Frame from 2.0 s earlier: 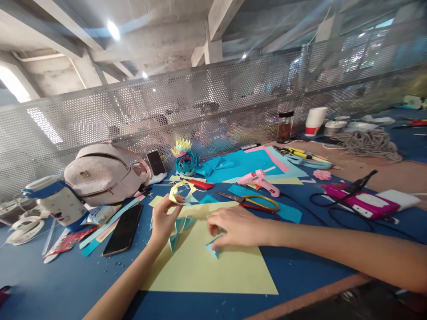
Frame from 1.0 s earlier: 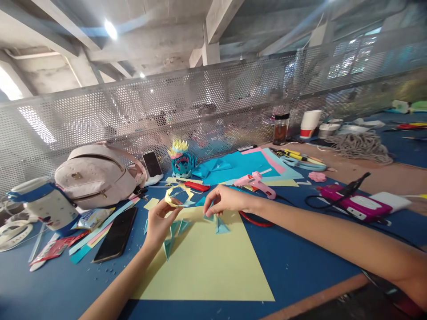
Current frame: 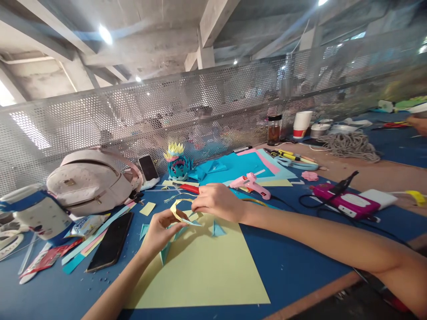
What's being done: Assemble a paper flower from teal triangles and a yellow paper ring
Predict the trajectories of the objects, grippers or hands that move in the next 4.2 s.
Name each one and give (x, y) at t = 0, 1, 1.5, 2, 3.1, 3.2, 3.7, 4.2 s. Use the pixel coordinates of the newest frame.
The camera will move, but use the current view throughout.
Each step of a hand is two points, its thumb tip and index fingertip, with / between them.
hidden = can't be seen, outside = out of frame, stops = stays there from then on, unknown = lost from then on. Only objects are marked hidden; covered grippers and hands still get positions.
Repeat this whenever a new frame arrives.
left hand: (188, 222)/(187, 221) (183, 211)/(183, 212) stops
right hand: (193, 209)/(195, 211) (192, 216)/(191, 218) (190, 216)/(192, 219) (190, 215)/(191, 220) (193, 227)/(192, 220) (193, 227)/(192, 220) stops

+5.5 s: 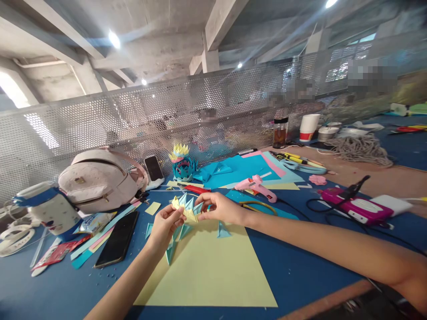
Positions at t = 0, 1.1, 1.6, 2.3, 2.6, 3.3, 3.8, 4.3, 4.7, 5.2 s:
yellow paper ring: (187, 209) (186, 210) (186, 210) (189, 208) (199, 216) (202, 220) (207, 222) (210, 227) stops
left hand: (185, 206)/(184, 210) (185, 208)/(183, 213) (185, 207)/(182, 211) (182, 217)/(186, 219) (187, 226)/(195, 229) (196, 234)/(200, 238) (199, 235)/(201, 238) (200, 240)/(203, 241) (198, 238)/(203, 237) (197, 237)/(203, 235)
right hand: (196, 220)/(194, 207) (195, 211)/(200, 214) (195, 211)/(198, 212) (204, 195)/(202, 193) (205, 207)/(203, 197) (202, 215)/(210, 211) (199, 219)/(206, 214) (198, 215)/(202, 211) (199, 218)/(202, 212) (200, 212)/(203, 209)

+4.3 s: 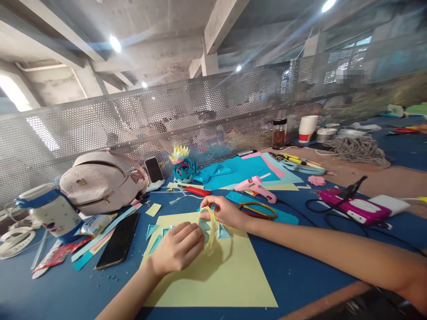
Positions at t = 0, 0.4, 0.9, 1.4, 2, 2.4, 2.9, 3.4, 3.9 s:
yellow paper ring: (210, 227) (212, 229) (212, 229) (210, 228) (196, 212) (188, 203) (190, 205) (190, 207) (189, 209)
left hand: (200, 239)/(203, 240) (198, 237)/(203, 236) (197, 236)/(203, 234) (197, 236)/(204, 234) (193, 221)/(197, 220) (188, 210)/(186, 209) (188, 210)/(187, 211) (186, 209)/(185, 209) (184, 208)/(183, 207)
right hand: (198, 215)/(202, 211) (199, 218)/(202, 212) (200, 212)/(203, 209) (202, 211)/(204, 211) (204, 208)/(201, 203) (204, 207)/(201, 206) (203, 207)/(203, 209) (202, 211)/(202, 213) (201, 218)/(203, 218)

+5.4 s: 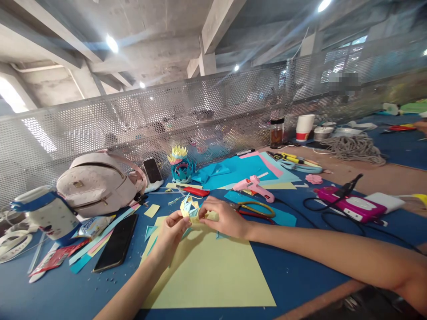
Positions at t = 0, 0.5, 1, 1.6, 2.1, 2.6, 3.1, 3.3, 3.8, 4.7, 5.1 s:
left hand: (191, 215)/(190, 216) (196, 218)/(196, 216) (189, 213)/(190, 219) (190, 213)/(190, 223) (192, 216)/(191, 223) (195, 220)/(194, 221) (196, 220)/(195, 222) (196, 220)/(196, 223) (197, 221)/(196, 222) (194, 219)/(192, 227) (197, 221)/(196, 225)

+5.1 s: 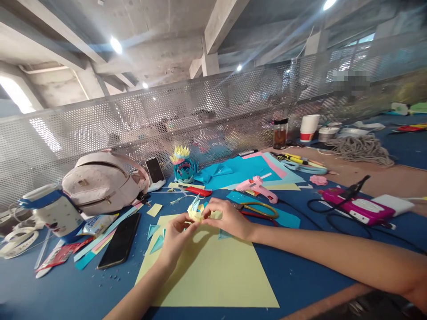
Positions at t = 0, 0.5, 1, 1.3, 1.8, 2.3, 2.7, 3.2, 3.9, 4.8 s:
yellow paper ring: (196, 212) (196, 208) (191, 207) (189, 203) (190, 206) (188, 210) (189, 207) (190, 208) (182, 199) (184, 202)
pink glue gun: (256, 187) (256, 187) (256, 187) (256, 187) (256, 187) (256, 187) (256, 187) (256, 187) (256, 187) (248, 180)
left hand: (200, 221)/(198, 224) (196, 215)/(198, 216) (190, 213)/(190, 218) (188, 211)/(187, 212) (192, 216)/(187, 218) (189, 213)/(191, 215) (190, 213)/(190, 217) (187, 210)/(186, 212) (182, 207)/(182, 204) (185, 214)/(186, 213)
right hand: (201, 221)/(204, 219) (202, 217)/(203, 216) (203, 218)/(202, 217) (204, 213)/(200, 208) (202, 219)/(199, 217) (202, 217)/(201, 219) (202, 212)/(203, 213) (203, 212)/(203, 214) (253, 214)/(258, 222) (251, 186)/(254, 186)

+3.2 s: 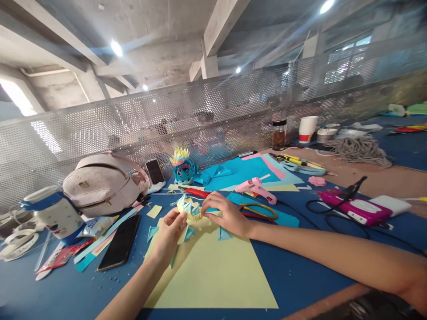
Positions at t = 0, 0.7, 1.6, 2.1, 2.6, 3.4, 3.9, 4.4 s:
yellow paper ring: (189, 209) (182, 200) (184, 203) (186, 203) (188, 207) stops
pink glue gun: (256, 188) (256, 188) (247, 181) (218, 194) (215, 203) stops
right hand: (203, 213)/(202, 215) (251, 215)/(256, 223) (250, 188)/(253, 187) (220, 205)/(213, 201) (216, 212)/(219, 212) (218, 215)/(206, 212) (218, 211)/(214, 211) (218, 213)/(210, 205)

